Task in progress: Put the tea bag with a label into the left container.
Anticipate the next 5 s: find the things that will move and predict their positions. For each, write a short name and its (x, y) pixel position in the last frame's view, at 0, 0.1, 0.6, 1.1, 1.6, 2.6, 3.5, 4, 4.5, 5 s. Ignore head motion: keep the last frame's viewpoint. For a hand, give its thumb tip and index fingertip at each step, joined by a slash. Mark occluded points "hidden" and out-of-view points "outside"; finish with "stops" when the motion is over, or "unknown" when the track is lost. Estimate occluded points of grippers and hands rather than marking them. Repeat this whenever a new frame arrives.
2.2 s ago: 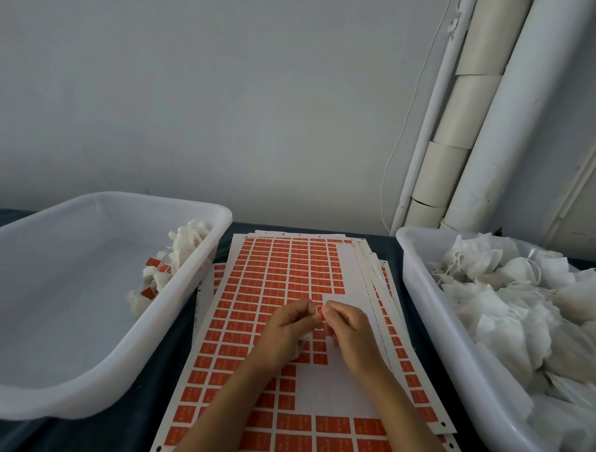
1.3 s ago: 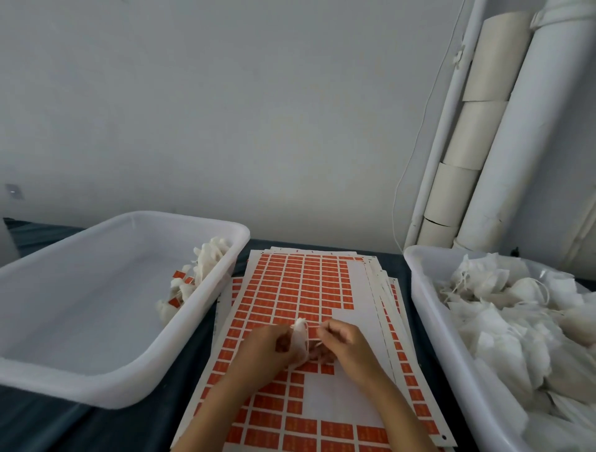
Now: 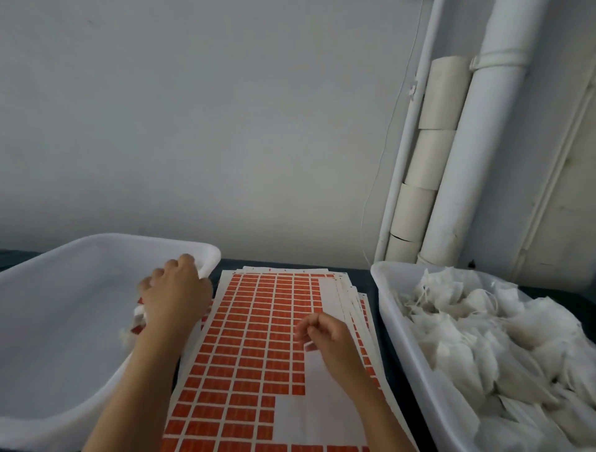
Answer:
white tea bag with string: hidden hidden hidden hidden (397, 287) (309, 349) (292, 344) (290, 347) stops
left hand: (196, 274)/(188, 261) (227, 270)/(224, 260) (308, 320)/(313, 315) (327, 314)/(334, 311) (322, 308)/(333, 305) (309, 326)/(317, 312) (305, 324)/(300, 323) (297, 320)/(295, 326) (300, 326)/(296, 327) (309, 332)/(310, 333)
right hand: (307, 322)/(297, 330) (311, 312)/(302, 322) (360, 284)/(349, 286) (408, 305)/(412, 309) (397, 266)/(401, 271) (310, 311)/(297, 313) (309, 321)/(301, 328) (306, 323)/(302, 329) (301, 331)/(302, 332) (308, 333)/(310, 335)

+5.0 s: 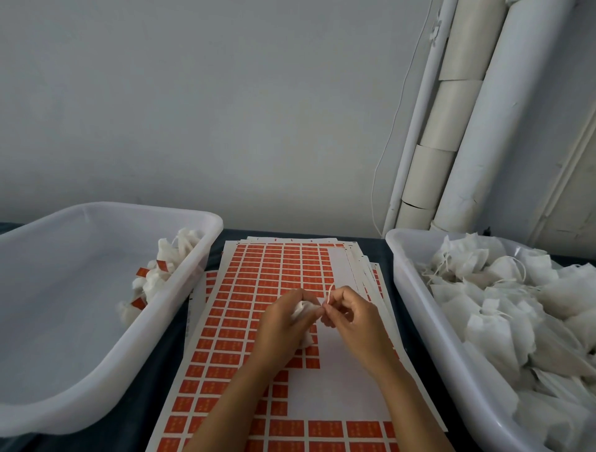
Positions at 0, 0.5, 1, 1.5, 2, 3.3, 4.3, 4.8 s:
white tea bag with string: (304, 323) (301, 321) (303, 322) (303, 323) (310, 322) (308, 325) (315, 329) (310, 330)
left hand: (322, 303)/(323, 304) (311, 298)/(309, 298) (321, 303)/(319, 305) (317, 301)/(315, 309) (308, 287)/(326, 307) (303, 305)/(306, 303) (317, 313)/(311, 297) (308, 310)/(307, 300)
right hand: (321, 304)/(323, 306) (324, 306)/(333, 310) (329, 310)/(330, 288) (312, 312)/(312, 308) (320, 302)/(324, 304) (314, 307)/(315, 310) (323, 294)/(313, 298) (311, 307)/(307, 301)

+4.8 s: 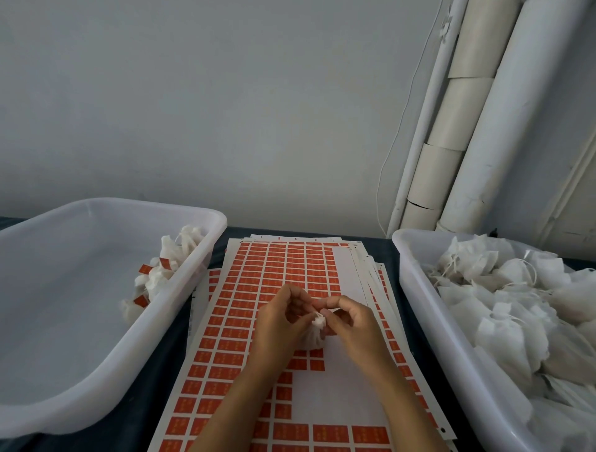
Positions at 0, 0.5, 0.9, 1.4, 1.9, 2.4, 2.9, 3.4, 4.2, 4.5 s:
white tea bag with string: (315, 332) (318, 327) (313, 325) (311, 329) (310, 326) (299, 321) (290, 317) stops
left hand: (314, 311)/(313, 301) (318, 319)/(325, 311) (322, 310)/(324, 317) (321, 309)/(321, 325) (319, 306)/(323, 323) (304, 299)/(305, 322) (292, 294)/(300, 316) stops
right hand: (316, 308)/(312, 302) (325, 307)/(326, 308) (324, 306)/(327, 308) (318, 316)/(329, 319) (330, 310)/(341, 313) (319, 316)/(324, 315) (312, 365)/(302, 344) (326, 396)/(318, 369) (319, 378)/(310, 354) (325, 400)/(310, 373)

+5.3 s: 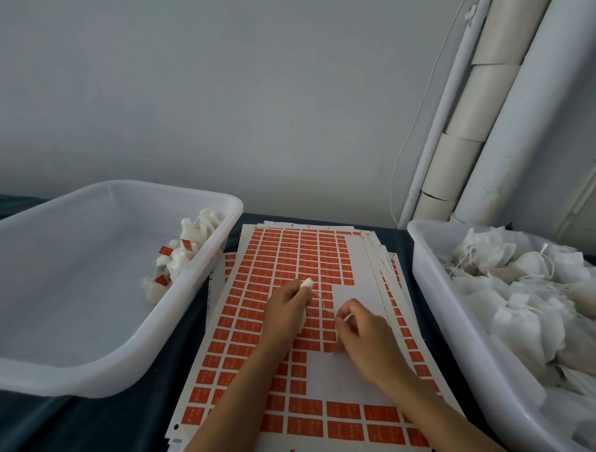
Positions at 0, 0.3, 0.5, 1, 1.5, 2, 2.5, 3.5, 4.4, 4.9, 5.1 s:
white tea bag with string: (304, 301) (304, 302) (304, 301) (299, 299) (302, 305) (309, 317) (317, 325) (322, 333) stops
red sticker label: (330, 347) (328, 346) (328, 342) (343, 281) (335, 271) (344, 284) (355, 273) (332, 290) stops
left hand: (305, 277)/(314, 299) (305, 277)/(315, 298) (304, 277)/(314, 300) (300, 272)/(309, 279) (315, 278)/(317, 291) (312, 281)/(312, 276) (323, 287)/(340, 274) (335, 298)/(343, 268) (336, 291)/(343, 269) stops
right hand: (328, 314)/(330, 314) (315, 326)/(329, 317) (316, 324)/(323, 316) (352, 273)/(366, 264) (338, 273)/(346, 265) (351, 275)/(351, 272) (363, 267)/(367, 261) (336, 282)/(345, 276) (335, 284)/(345, 279) (332, 285)/(345, 275) (328, 285)/(343, 264)

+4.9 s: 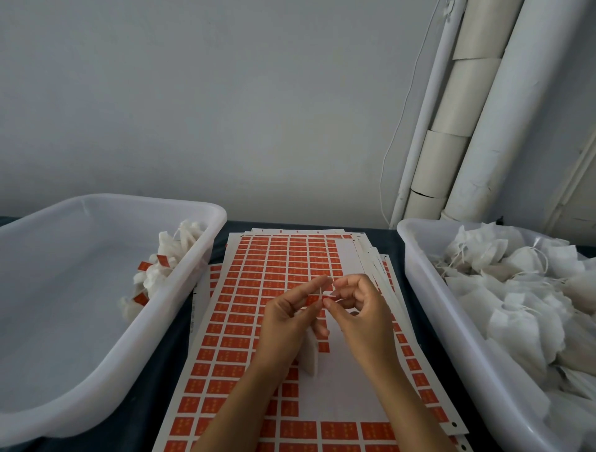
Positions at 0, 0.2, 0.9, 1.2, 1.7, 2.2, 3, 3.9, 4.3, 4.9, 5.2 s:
white tea bag with string: (308, 347) (307, 348) (312, 351) (312, 357) (310, 342) (308, 344) (311, 350) (313, 354) (313, 354) (312, 357) (313, 360)
red sticker label: (322, 295) (320, 298) (321, 296) (333, 297) (328, 299) (329, 302) (336, 310) (332, 308) (334, 303) (333, 306) (337, 308)
left hand: (321, 301)/(328, 278) (321, 301)/(328, 278) (312, 286)/(335, 296) (331, 303)/(340, 333) (320, 295)/(327, 311) (323, 296)/(330, 312) (331, 309)/(338, 321) (332, 312)/(339, 325) (328, 305)/(342, 321) (334, 309)/(342, 326) (334, 305)/(342, 318)
right hand: (320, 294)/(333, 283) (316, 295)/(330, 271) (324, 298)/(326, 294) (329, 303)/(327, 302) (324, 304)/(327, 269) (330, 308)/(332, 307) (335, 298)/(336, 301) (330, 299)/(337, 304) (332, 296)/(337, 297) (331, 293)/(337, 280) (333, 293)/(335, 284)

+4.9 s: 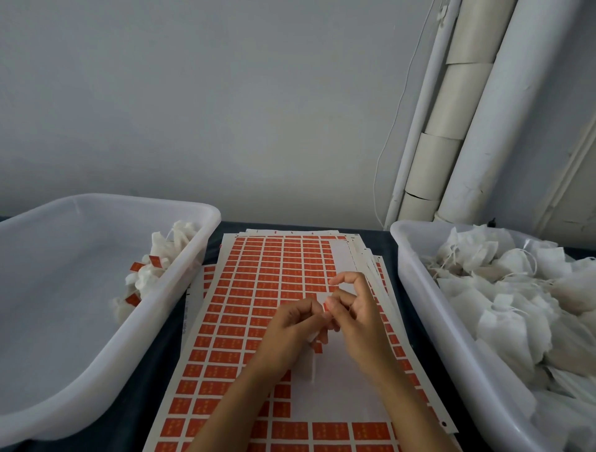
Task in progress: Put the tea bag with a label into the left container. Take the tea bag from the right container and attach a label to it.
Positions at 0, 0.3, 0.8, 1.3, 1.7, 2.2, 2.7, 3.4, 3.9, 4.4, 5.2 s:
white tea bag with string: (304, 358) (305, 361) (305, 360) (303, 352) (294, 324) (195, 210) (175, 236) (166, 248) stops
red sticker label: (326, 307) (330, 309) (320, 306) (325, 313) (270, 261) (201, 196) hidden hidden hidden hidden hidden
white tea bag with string: hidden hidden hidden hidden hidden hidden hidden hidden hidden (440, 242) (295, 311)
left hand: (327, 310)/(335, 327) (326, 306)/(335, 319) (319, 300)/(329, 314) (310, 349)/(311, 324) (294, 328)/(295, 316) (200, 218)/(195, 225) (173, 253)/(166, 248) (259, 233)/(239, 212) (367, 257)/(360, 238) (386, 262)/(376, 239) (312, 291)/(302, 290)
right hand: (324, 294)/(330, 281) (326, 294)/(327, 286) (317, 301)/(317, 290) (319, 304)/(315, 298) (315, 300)/(308, 286) (217, 227)/(211, 219) (185, 246)/(168, 242) (317, 204)/(297, 204) (459, 260)/(459, 256) (452, 235)/(449, 223) (312, 283)/(310, 286)

